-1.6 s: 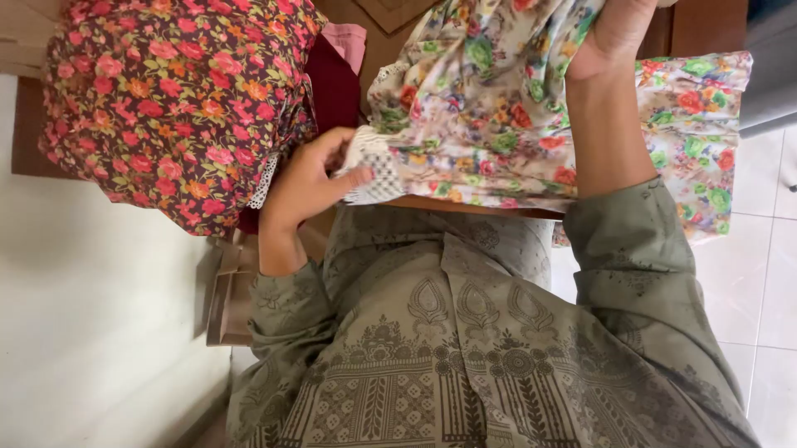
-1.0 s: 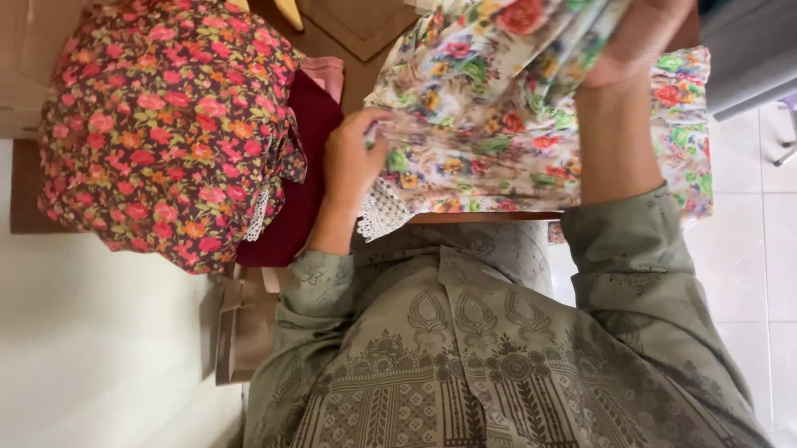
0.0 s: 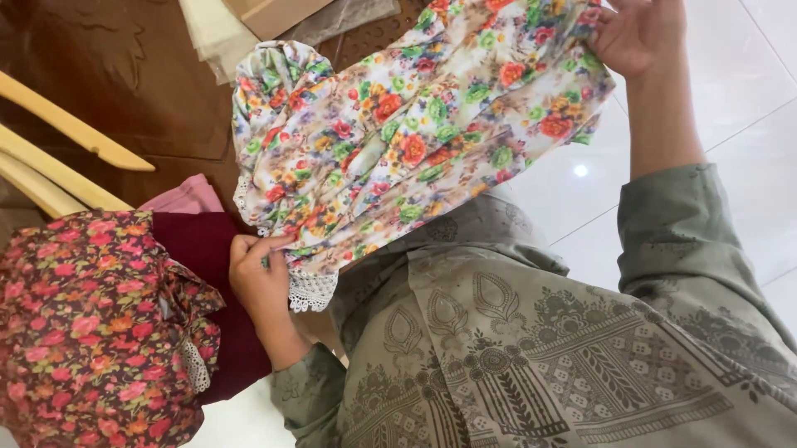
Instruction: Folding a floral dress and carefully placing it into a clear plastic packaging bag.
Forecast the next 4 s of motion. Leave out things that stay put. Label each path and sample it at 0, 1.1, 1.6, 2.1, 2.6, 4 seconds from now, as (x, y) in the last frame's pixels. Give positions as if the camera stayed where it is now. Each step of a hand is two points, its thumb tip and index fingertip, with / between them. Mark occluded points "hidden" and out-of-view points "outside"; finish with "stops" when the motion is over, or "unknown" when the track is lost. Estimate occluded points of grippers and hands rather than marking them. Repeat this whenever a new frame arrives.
white floral dress with lace collar: (417, 137) (394, 137) (402, 117) (397, 90) (411, 66) (355, 110)
left hand: (277, 252)/(286, 236) (268, 215)/(247, 195) (328, 79)/(301, 30) (270, 64)/(260, 38) (272, 58)/(261, 32) (160, 94)/(146, 109)
right hand: outside outside (358, 70)/(346, 39) outside unknown

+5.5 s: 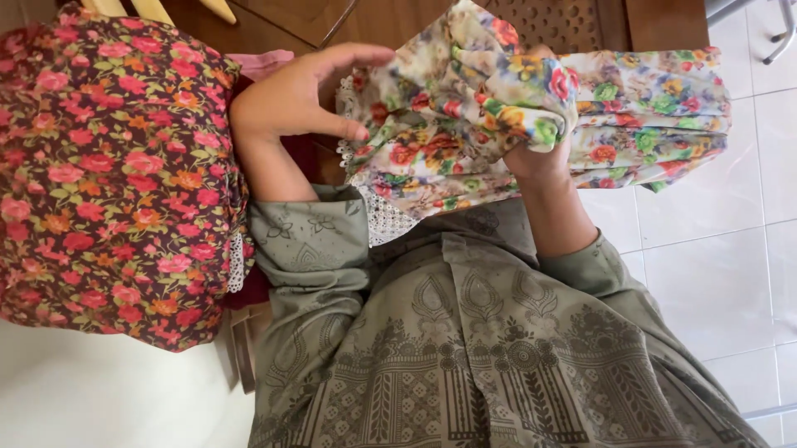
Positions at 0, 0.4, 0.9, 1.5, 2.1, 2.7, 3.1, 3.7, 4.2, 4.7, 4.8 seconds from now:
white floral dress with lace collar: (517, 122) (530, 130) (523, 131) (523, 129) (527, 129) (526, 124) (523, 125) (526, 129) (524, 128) (535, 125) (537, 128)
left hand: (361, 139)/(395, 63) (334, 82)/(341, 78) (377, 119)/(399, 98) (356, 72)/(372, 43) (368, 133)/(400, 114) (368, 128)/(400, 97) (373, 129)/(399, 93) (384, 121)/(403, 92) (388, 109)/(399, 87) stops
right hand: (546, 84)/(519, 69) (459, 158)/(438, 155) (457, 155)/(433, 158) (437, 175)/(417, 167) (468, 146)/(440, 149) (553, 136)/(498, 103) (565, 135)/(512, 97) (544, 126)/(506, 114) (528, 129)/(489, 119) (513, 120)/(487, 116) (514, 118)/(485, 115)

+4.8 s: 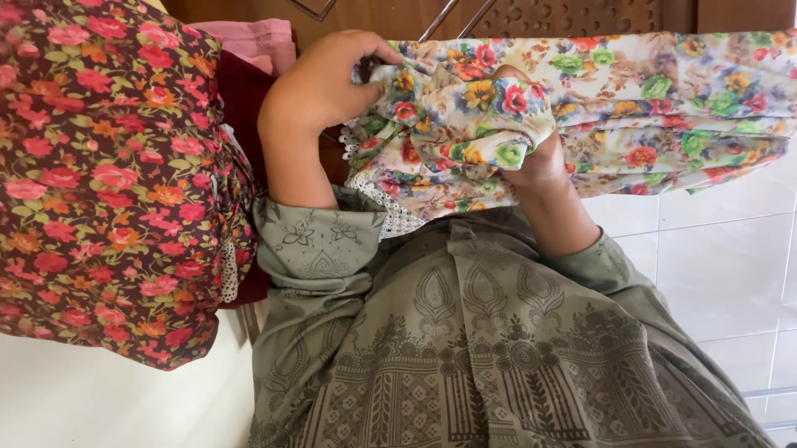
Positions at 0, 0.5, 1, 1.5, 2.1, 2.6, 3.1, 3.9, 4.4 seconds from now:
white floral dress with lace collar: (548, 117) (554, 124) (555, 104) (587, 112) (568, 115) (571, 125) (567, 121) (563, 116) (575, 116)
left hand: (382, 86)/(393, 58) (393, 122)/(424, 75) (392, 107)/(400, 84) (388, 80)/(394, 69) (381, 78)/(392, 59) (392, 138)/(408, 70) (401, 151)/(413, 68) (405, 151)/(395, 86) (414, 155)/(429, 100)
right hand: (523, 109)/(491, 101) (552, 136)/(496, 94) (671, 101)/(656, 43) outside (724, 65)/(785, 26) (608, 86)/(631, 57) (605, 83)/(628, 59) (596, 80)/(612, 54) (591, 78)/(606, 60)

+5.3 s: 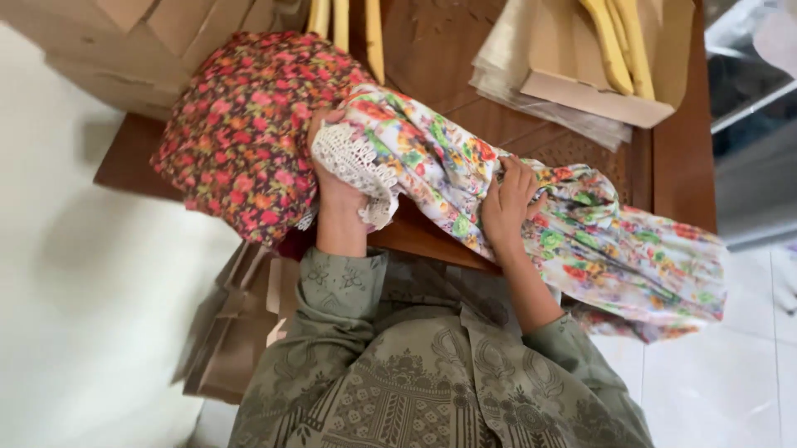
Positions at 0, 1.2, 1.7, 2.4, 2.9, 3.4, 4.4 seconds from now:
white floral dress with lace collar: (517, 218) (523, 212) (560, 229) (536, 233) (478, 236) (487, 258) (505, 255)
left hand: (329, 117)/(352, 110) (443, 152)/(436, 102) (514, 213)/(534, 180) (487, 194)/(488, 164) (334, 163)/(313, 129) (384, 179)/(376, 129) (447, 212)/(459, 179)
right hand: (488, 182)/(499, 160) (452, 170)/(466, 140) (574, 225)/(571, 208) (556, 233)/(570, 216) (405, 179)/(404, 157) (345, 163)/(349, 135) (554, 238)/(566, 231)

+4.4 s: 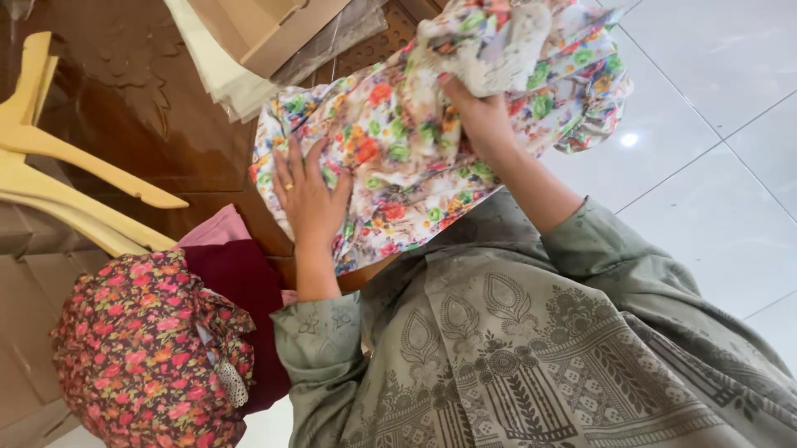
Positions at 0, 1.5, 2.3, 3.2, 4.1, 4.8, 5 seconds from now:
white floral dress with lace collar: (430, 143) (434, 133) (413, 146) (408, 148) (397, 150) stops
left hand: (350, 174)/(324, 140) (375, 138)/(377, 109) (366, 154)/(364, 125) (303, 185)/(288, 160) (308, 184)/(294, 161) (309, 174)/(292, 149) (308, 174)/(293, 151)
right hand: (449, 78)/(454, 56) (633, 114)/(637, 100) (538, 50)/(544, 31) (390, 87)/(387, 61) (481, 39)/(487, 35) (488, 27)/(494, 25) (491, 30)/(495, 26)

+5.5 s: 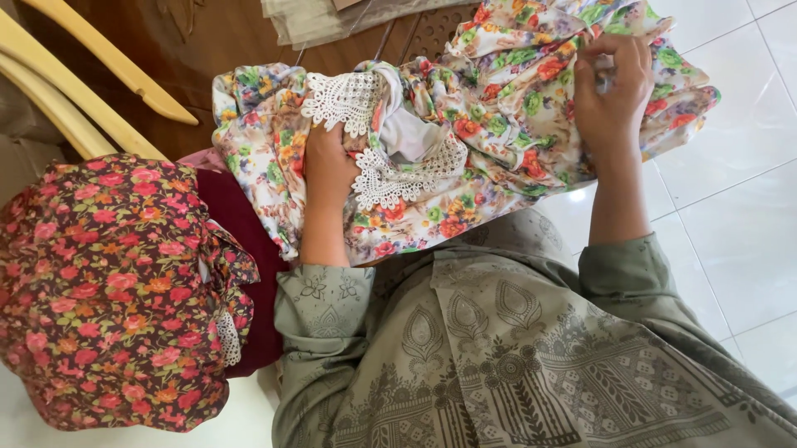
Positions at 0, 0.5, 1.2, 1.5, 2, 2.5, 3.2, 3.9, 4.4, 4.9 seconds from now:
white floral dress with lace collar: (455, 143) (464, 149) (467, 152) (468, 154) (471, 154) (479, 160) (475, 160) (492, 155) (502, 145) (513, 144)
left hand: (353, 151)/(348, 120) (354, 147)/(346, 120) (353, 147)/(348, 120) (352, 148)/(349, 119) (348, 152)/(343, 127) (340, 161)/(338, 128) (320, 144)/(321, 114) (388, 157)/(377, 115) (420, 164)/(419, 117) (409, 159)/(412, 112)
right hand: (590, 69)/(593, 60) (592, 84)/(595, 71) (593, 84)/(593, 75) (594, 87)/(595, 75) (604, 78)/(608, 68) (620, 94)/(628, 83) (634, 127)/(655, 80) (673, 66)/(672, 71) (741, 80)/(746, 66) unknown

